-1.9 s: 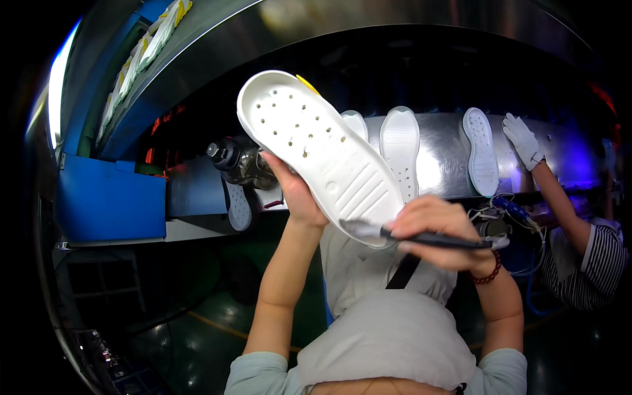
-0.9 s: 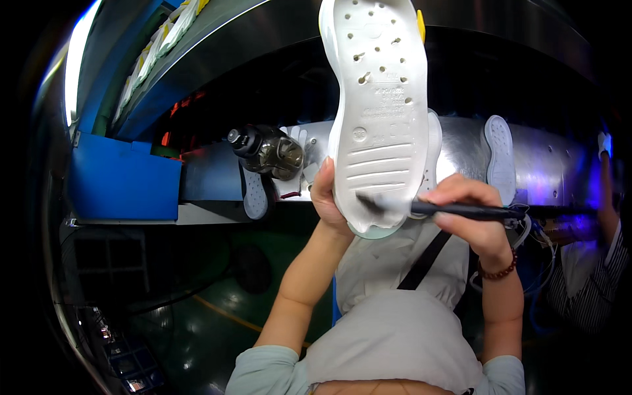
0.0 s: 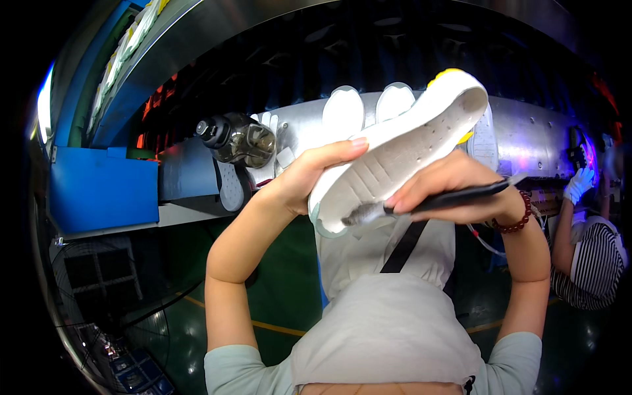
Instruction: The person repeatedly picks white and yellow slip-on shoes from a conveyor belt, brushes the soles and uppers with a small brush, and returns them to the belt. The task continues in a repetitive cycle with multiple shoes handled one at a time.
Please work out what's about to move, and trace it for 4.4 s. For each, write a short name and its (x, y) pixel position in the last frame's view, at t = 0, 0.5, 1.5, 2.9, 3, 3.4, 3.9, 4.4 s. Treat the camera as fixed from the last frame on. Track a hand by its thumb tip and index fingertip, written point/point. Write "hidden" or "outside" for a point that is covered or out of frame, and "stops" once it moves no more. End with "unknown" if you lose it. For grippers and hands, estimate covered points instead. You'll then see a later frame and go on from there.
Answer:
black-handled brush: (425, 202) (455, 215) (470, 163) (466, 166) (476, 172) (465, 180) (479, 170) (481, 161)
white and yellow shoe sole: (400, 153) (390, 174) (363, 166) outside outside stops
white and yellow shoe sole: hidden hidden hidden outside outside outside outside (273, 9)
left hand: (363, 143)/(386, 153) (359, 163)/(368, 179) (307, 176)/(330, 177) (164, 14)/outside outside outside outside (223, 108)/(261, 65)
right hand: (419, 217)/(407, 209) (442, 216)/(431, 210) (464, 180)/(455, 164) (478, 171)/(472, 160) (479, 172)/(474, 162) (466, 183)/(465, 170) (478, 172)/(479, 163) (482, 164)/(481, 152)

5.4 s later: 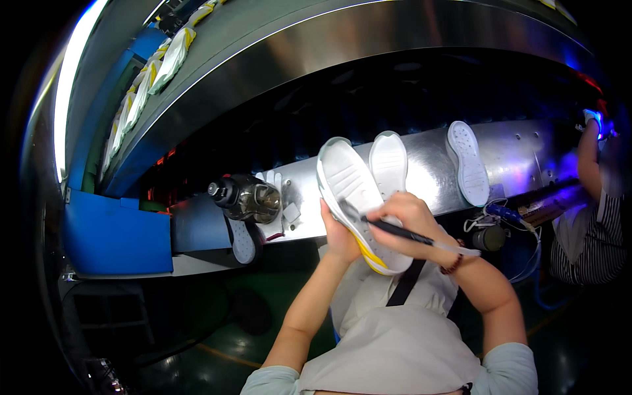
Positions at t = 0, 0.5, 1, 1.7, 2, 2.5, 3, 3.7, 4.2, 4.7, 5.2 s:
black-handled brush: (387, 227) (400, 225) (405, 211) (408, 234) (407, 225) (409, 237) (419, 243) (439, 233) (438, 238) (412, 202) (401, 217)
white and yellow shoe sole: (361, 205) (367, 218) (340, 194) (303, 180) (298, 165) (312, 154) (372, 168) (376, 216) (363, 211) (369, 211) (357, 209)
left hand: (321, 201)/(354, 183) (319, 201)/(363, 179) (285, 198)/(325, 163) (244, 192)/(290, 143) (248, 190)/(303, 134) (277, 192)/(337, 152) (339, 187)/(366, 179) (341, 209)/(366, 208) (295, 213)/(323, 205) (316, 187)/(364, 166) (295, 192)/(343, 160)
right hand: (379, 229)/(375, 218) (386, 231)/(377, 217) (398, 239)/(388, 223) (410, 243)/(401, 228) (413, 237)/(406, 219) (410, 259)/(400, 242) (417, 255)/(405, 247) (433, 249)/(421, 243) (432, 247)/(423, 237) (406, 211)/(400, 200) (404, 231)/(397, 219)

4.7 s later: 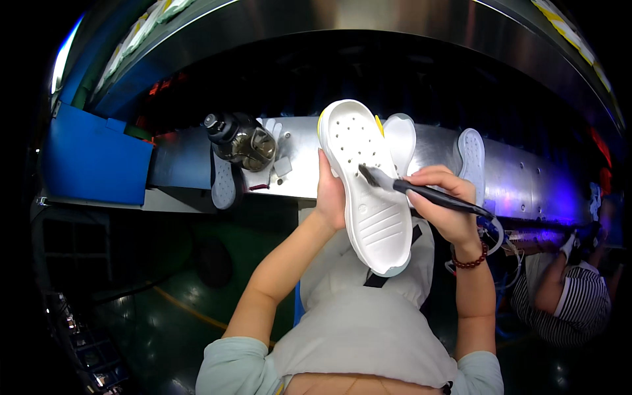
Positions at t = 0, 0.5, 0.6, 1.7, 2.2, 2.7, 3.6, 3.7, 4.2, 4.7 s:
black-handled brush: (420, 192) (408, 203) (397, 227) (411, 213) (403, 241) (409, 231) (427, 243) (439, 249) (447, 216) (464, 157)
white and yellow shoe sole: (367, 188) (358, 181) (351, 181) (362, 135) (362, 133) (403, 143) (376, 208) (369, 206) (361, 198) (382, 180)
left hand: (319, 147)/(376, 140) (298, 146)/(357, 128) (295, 149)/(353, 127) (292, 161)/(352, 133) (312, 158)/(352, 141) (359, 154)/(392, 158) (367, 187)/(371, 198) (359, 184)/(364, 197) (341, 185)/(350, 197) (350, 174)/(377, 180)
right hand: (410, 199)/(408, 186) (406, 219)/(404, 204) (394, 233)/(389, 220) (418, 222)/(413, 207) (402, 247)/(397, 230) (412, 242)/(405, 229) (428, 246)/(418, 243) (439, 245)/(428, 243) (445, 225)/(440, 214) (456, 162)/(456, 153)

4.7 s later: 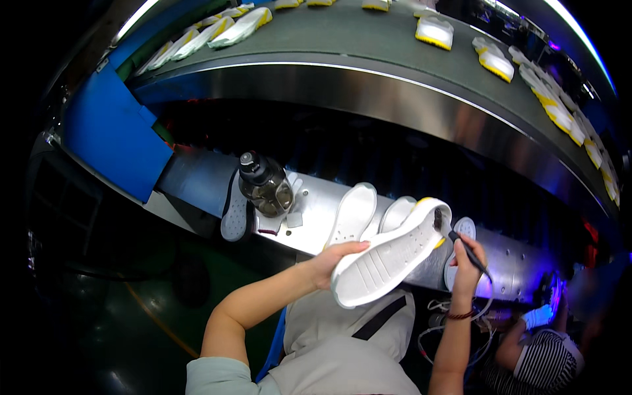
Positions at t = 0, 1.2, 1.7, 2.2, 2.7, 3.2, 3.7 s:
black-handled brush: (459, 243) (453, 288) (453, 282) (456, 276) stops
white and yellow shoe sole: (392, 254) (298, 18) stops
white and yellow shoe sole: (434, 30) (459, 33) (469, 53) (436, 121) (397, 210) (376, 247) (379, 250)
left hand: (366, 244)/(385, 253) (456, 38)/(443, 6) (452, 72)/(438, 49) (387, 210)/(391, 149) (325, 223)/(390, 216) (369, 244)/(386, 248) (373, 253)/(387, 254)
right hand: (452, 247)/(453, 239) (446, 289)/(448, 283) (448, 279)/(449, 274) (454, 276)/(457, 270) (462, 276)/(463, 271) stops

